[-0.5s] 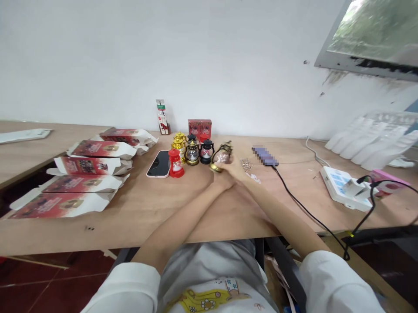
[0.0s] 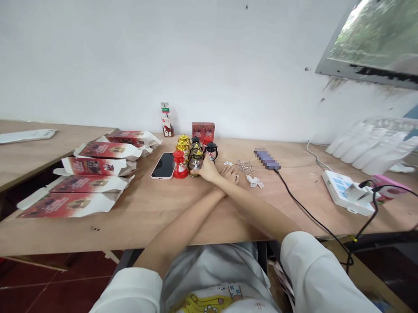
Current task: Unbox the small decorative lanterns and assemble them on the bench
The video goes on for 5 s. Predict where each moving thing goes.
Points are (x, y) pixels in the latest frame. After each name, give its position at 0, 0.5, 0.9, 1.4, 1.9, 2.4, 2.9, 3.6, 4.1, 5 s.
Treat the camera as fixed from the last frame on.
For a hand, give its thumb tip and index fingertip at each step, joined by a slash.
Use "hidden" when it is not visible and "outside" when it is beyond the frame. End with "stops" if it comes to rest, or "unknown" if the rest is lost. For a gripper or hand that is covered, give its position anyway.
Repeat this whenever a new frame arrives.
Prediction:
red cardboard lantern box: (208, 134) (208, 134) (208, 134) (208, 134) (213, 134) (249, 132) (240, 144) (233, 150) (235, 152) (231, 152)
left hand: (237, 177)/(238, 173) (239, 176)/(238, 176) (238, 177)/(237, 176) (243, 180)/(235, 172) (238, 178)/(235, 175) (241, 176)/(240, 174) (240, 174)/(240, 170) (238, 161)/(235, 160) unknown
right hand: (192, 173)/(199, 158) (227, 148)/(228, 143) (224, 134)/(220, 127) (216, 134)/(210, 125) (211, 138)/(219, 125) (263, 132)/(249, 137) (257, 149)/(248, 152) (242, 159)/(245, 160) (241, 161)/(244, 161) (235, 168)/(240, 165)

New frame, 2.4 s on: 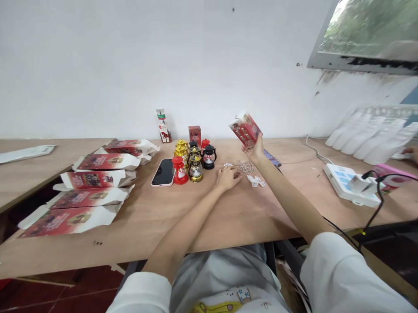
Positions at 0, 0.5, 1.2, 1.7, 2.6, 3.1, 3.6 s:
red cardboard lantern box: (246, 131) (239, 144) (232, 151) (234, 153) stops
left hand: (241, 177)/(240, 175) (241, 174)/(241, 170) (237, 161)/(235, 161) unknown
right hand: (260, 131)/(247, 136) (255, 149)/(247, 152) (241, 160)/(244, 160) (240, 162)/(243, 162) (235, 169)/(240, 165) (238, 164)/(243, 166) (231, 168)/(238, 168)

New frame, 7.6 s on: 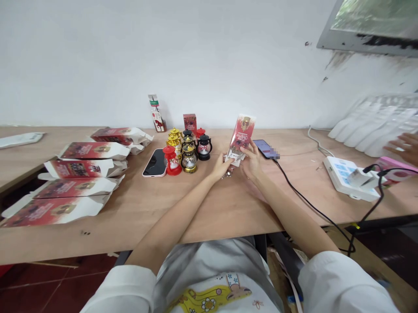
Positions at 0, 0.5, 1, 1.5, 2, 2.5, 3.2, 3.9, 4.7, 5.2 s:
red cardboard lantern box: (242, 136) (248, 132) (248, 130) (250, 129) (260, 125) (283, 130) (246, 135) (244, 135) (232, 140) (232, 158)
white lantern: hidden (234, 154) (234, 152) (235, 151) (237, 148) (244, 145) (206, 161) (206, 160) (205, 162) (203, 165)
left hand: (236, 158)/(231, 155) (231, 155)/(229, 155) (230, 155)/(231, 157) (231, 155)/(233, 158) (229, 153)/(230, 157) (230, 143)/(226, 143) (209, 147)/(209, 148) (206, 143)/(207, 146) (229, 162)/(223, 137) (212, 157)/(208, 142)
right hand: (241, 149)/(249, 139) (243, 146)/(261, 131) (242, 146)/(261, 130) (244, 145)/(264, 129) (250, 142)/(271, 127) (271, 137)/(281, 136) (256, 138)/(251, 139) (253, 139)/(249, 140) (240, 154)/(234, 145) (243, 150)/(240, 154)

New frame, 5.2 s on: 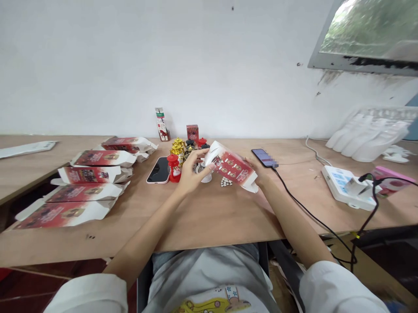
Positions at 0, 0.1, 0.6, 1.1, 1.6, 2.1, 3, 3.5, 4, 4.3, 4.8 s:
red cardboard lantern box: (231, 166) (232, 166) (228, 173) (230, 175) (232, 173) (230, 170) (212, 167) (43, 190) (78, 190) stops
left hand: (212, 165)/(210, 151) (212, 164)/(210, 152) (210, 180)/(208, 164) (213, 184)/(209, 171) (221, 180)/(215, 162) (216, 170)/(204, 164) (190, 162)/(174, 146) (24, 189)/outside unknown
right hand: (242, 159)/(239, 163) (243, 157)/(238, 161) (244, 169)/(232, 164) (245, 170)/(233, 166) (245, 168)/(235, 167) (245, 170)/(235, 165) (246, 162)/(233, 164) (240, 157)/(232, 160) (228, 161)/(229, 159) (206, 176)/(206, 169) (216, 169)/(212, 172)

